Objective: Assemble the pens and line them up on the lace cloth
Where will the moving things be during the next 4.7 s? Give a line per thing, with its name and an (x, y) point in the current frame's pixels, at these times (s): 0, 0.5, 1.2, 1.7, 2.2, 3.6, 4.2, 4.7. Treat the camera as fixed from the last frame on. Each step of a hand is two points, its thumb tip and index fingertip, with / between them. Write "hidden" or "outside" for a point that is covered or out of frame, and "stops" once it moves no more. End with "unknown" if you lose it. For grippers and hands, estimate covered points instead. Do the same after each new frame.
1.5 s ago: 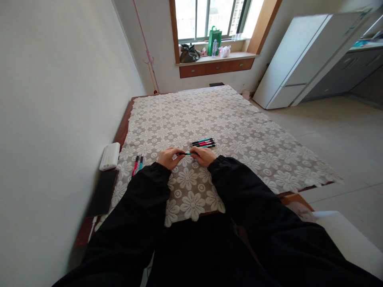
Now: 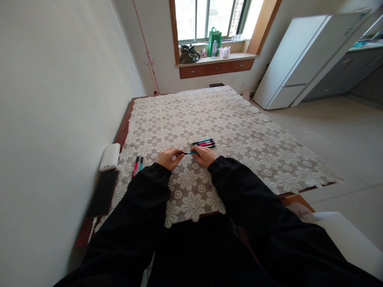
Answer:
blue pen barrel: (193, 154) (192, 154) (193, 153) (194, 152) (197, 151) (201, 148) stops
black pen grip section: (182, 154) (180, 155) (179, 150) (178, 150) (173, 144) (180, 151) stops
left hand: (183, 155)/(183, 153) (184, 155)/(184, 155) (181, 151)/(179, 148) (176, 149)/(174, 148) (171, 143)/(169, 144) (180, 149)/(178, 149) stops
right hand: (192, 155)/(190, 152) (191, 155)/(189, 154) (192, 153)/(189, 152) (194, 153)/(187, 152) (193, 150)/(192, 146) (201, 139)/(202, 142) stops

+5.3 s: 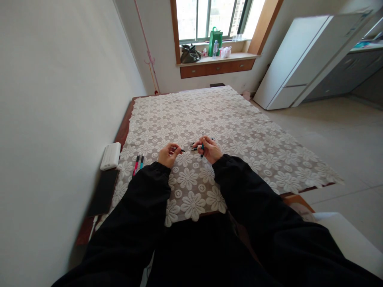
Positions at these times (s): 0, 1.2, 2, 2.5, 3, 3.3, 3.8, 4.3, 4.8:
blue pen barrel: (202, 148) (203, 148) (199, 150) (193, 157) stops
left hand: (181, 148)/(179, 149) (181, 149)/(179, 148) (186, 155)/(186, 154) (191, 161)/(191, 160) stops
right hand: (201, 138)/(203, 144) (202, 139)/(202, 144) (199, 142)/(200, 146) (193, 150)/(192, 153) (192, 152)/(190, 154) (191, 152)/(191, 151) (193, 149)/(194, 148) stops

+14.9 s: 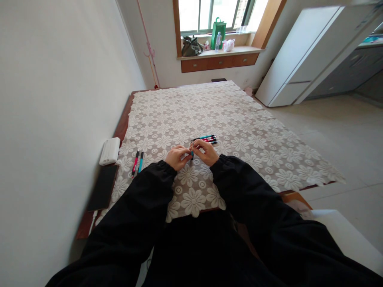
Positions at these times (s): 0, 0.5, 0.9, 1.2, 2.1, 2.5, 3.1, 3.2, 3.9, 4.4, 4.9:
blue pen barrel: (192, 155) (192, 155) (192, 155) (192, 155) (192, 155) (192, 155) (193, 152) (193, 152) (192, 152) (199, 147) (206, 141)
left hand: (191, 156)/(192, 155) (191, 157)/(192, 155) (192, 157)/(192, 155) (191, 157)/(193, 155) (192, 157)/(192, 155) (191, 156)/(192, 154) (192, 156)/(193, 155) (192, 156)/(193, 155) (192, 156)/(190, 157) (183, 155)/(185, 149) (182, 150)/(183, 147)
right hand: (192, 149)/(194, 151) (192, 149)/(194, 151) (192, 149)/(194, 151) (192, 149)/(194, 151) (192, 149)/(195, 152) (192, 151)/(191, 147) (194, 146)/(194, 148) (194, 146)/(194, 148) (193, 147)/(193, 148) (204, 135)/(204, 136) (200, 139)/(200, 140)

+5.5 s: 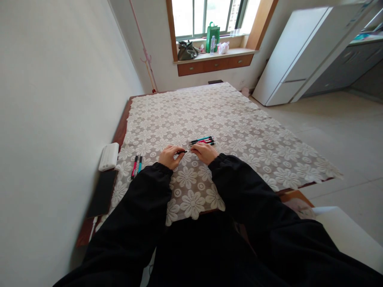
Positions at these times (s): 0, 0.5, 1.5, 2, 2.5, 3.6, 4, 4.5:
left hand: (183, 154)/(185, 152) (183, 153)/(184, 151) (186, 156)/(186, 153) (185, 155)/(185, 150) (186, 154)/(183, 146) stops
right hand: (192, 151)/(190, 153) (192, 151)/(191, 152) (191, 155)/(184, 148) (190, 155)/(184, 147) stops

